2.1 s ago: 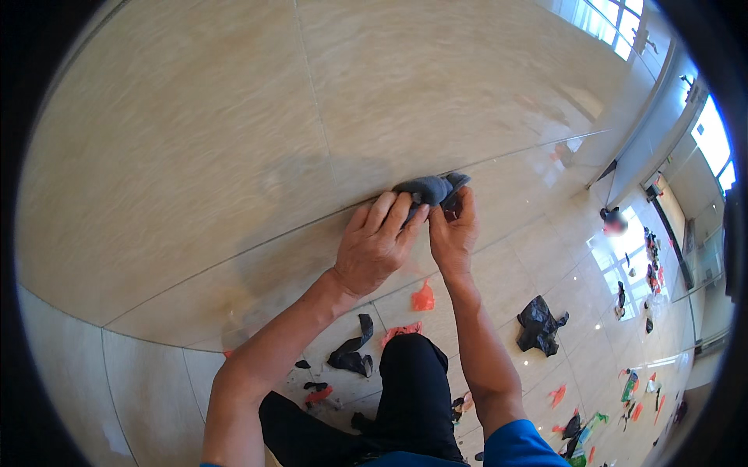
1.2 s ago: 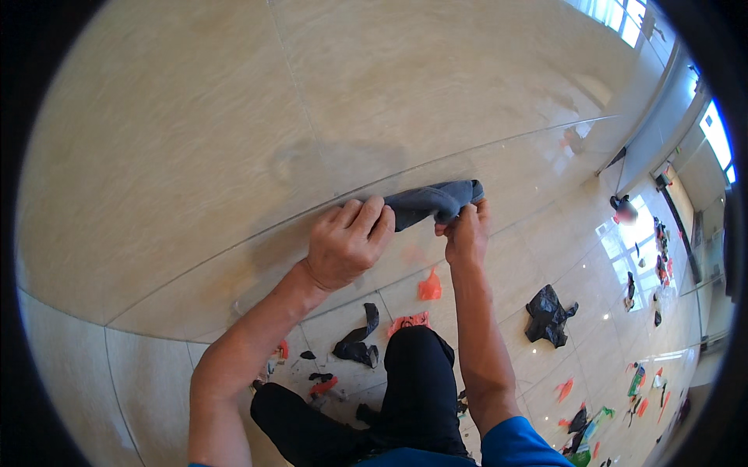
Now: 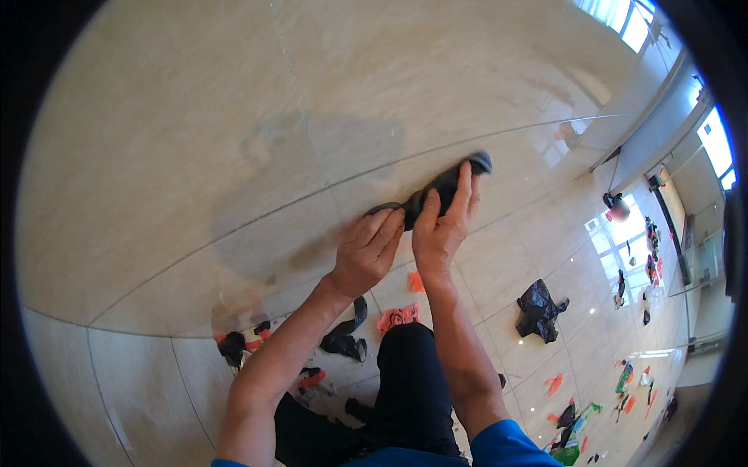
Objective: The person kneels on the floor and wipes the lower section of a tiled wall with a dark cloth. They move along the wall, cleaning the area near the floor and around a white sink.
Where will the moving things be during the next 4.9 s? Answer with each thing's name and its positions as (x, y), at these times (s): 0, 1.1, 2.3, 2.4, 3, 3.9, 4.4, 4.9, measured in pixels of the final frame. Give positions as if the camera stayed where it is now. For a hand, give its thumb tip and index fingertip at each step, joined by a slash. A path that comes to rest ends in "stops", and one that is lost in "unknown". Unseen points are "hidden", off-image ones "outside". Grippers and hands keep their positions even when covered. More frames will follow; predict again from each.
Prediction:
dark gray cloth: (432, 193) (442, 218) (438, 205) (437, 206) (459, 200) (403, 262) (404, 251) (386, 194)
left hand: (394, 233)/(397, 220) (410, 235)/(423, 220) (406, 224)/(415, 210) (405, 226)/(414, 211) (434, 221)/(445, 201) (393, 276)/(399, 261) (376, 270)/(376, 257) (339, 221)/(335, 211)
right hand: (434, 192)/(465, 163) (458, 215)/(478, 200) (451, 196)/(482, 176) (451, 201)/(482, 180) (466, 203)/(493, 194) (404, 261)/(401, 257) (413, 241)/(415, 233) (413, 194)/(441, 148)

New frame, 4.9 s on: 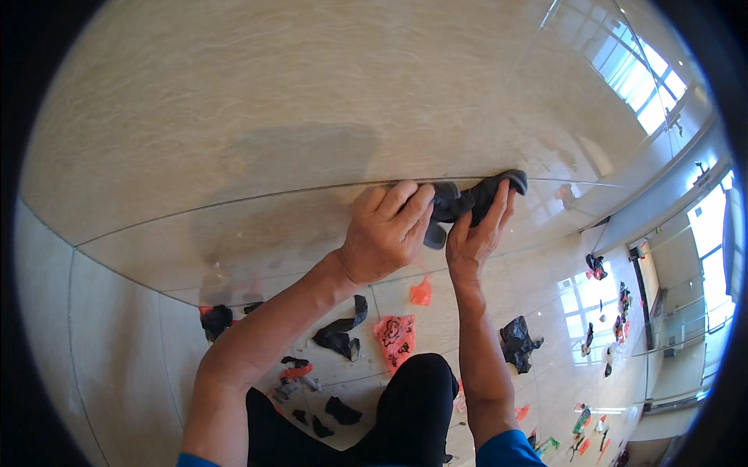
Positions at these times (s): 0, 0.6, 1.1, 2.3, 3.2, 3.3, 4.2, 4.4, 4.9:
dark gray cloth: (462, 202) (487, 187) (523, 139) (490, 186) (521, 195) (539, 181) (554, 77) (601, 74) (603, 26)
left hand: (422, 212)/(426, 202) (442, 212)/(458, 181) (494, 173)/(488, 149) (474, 167)/(459, 158) (509, 182)/(492, 170) (516, 174)/(503, 164) (520, 63)/(481, 46) (580, 70)/(561, 52) (560, 14)/outside
right hand: (473, 209)/(507, 180) (502, 182)/(521, 179) (542, 136)/(562, 130) (501, 185)/(505, 188) (537, 189)/(536, 194) (560, 172)/(559, 177) (582, 92)/(587, 90) (620, 83)/(626, 82) (624, 44)/(632, 34)

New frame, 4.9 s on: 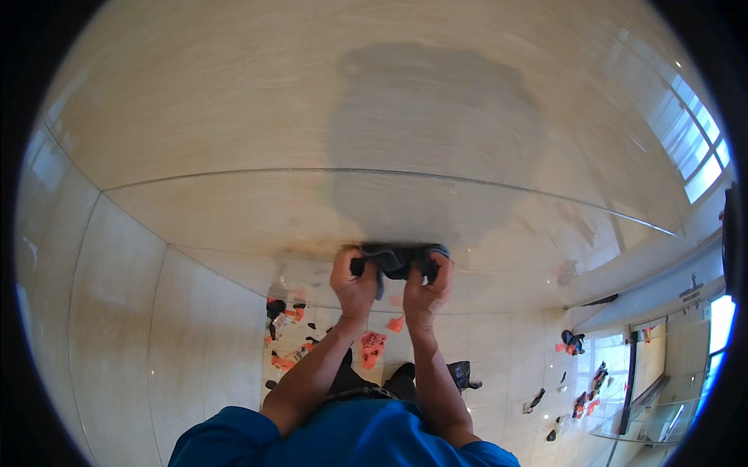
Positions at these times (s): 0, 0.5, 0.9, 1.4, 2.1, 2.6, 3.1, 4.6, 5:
dark gray cloth: (399, 259) (393, 254) (427, 239) (352, 222) (444, 209) (369, 169) (499, 174) (405, 145) (482, 144)
left hand: (370, 261)/(362, 258) (366, 251)/(360, 248) (386, 235)/(378, 228) (313, 219)/(309, 203) (394, 208)/(394, 194) (320, 171)/(310, 156) (438, 165)/(447, 152) (374, 164)/(375, 116) (448, 175)/(467, 137)
right hand: (419, 263)/(432, 254) (415, 254)/(430, 247) (454, 236)/(476, 228) (378, 226)/(390, 207) (478, 207)/(500, 198) (379, 184)/(411, 142) (534, 183)/(567, 164) (430, 188)/(477, 149) (535, 181)/(564, 155)

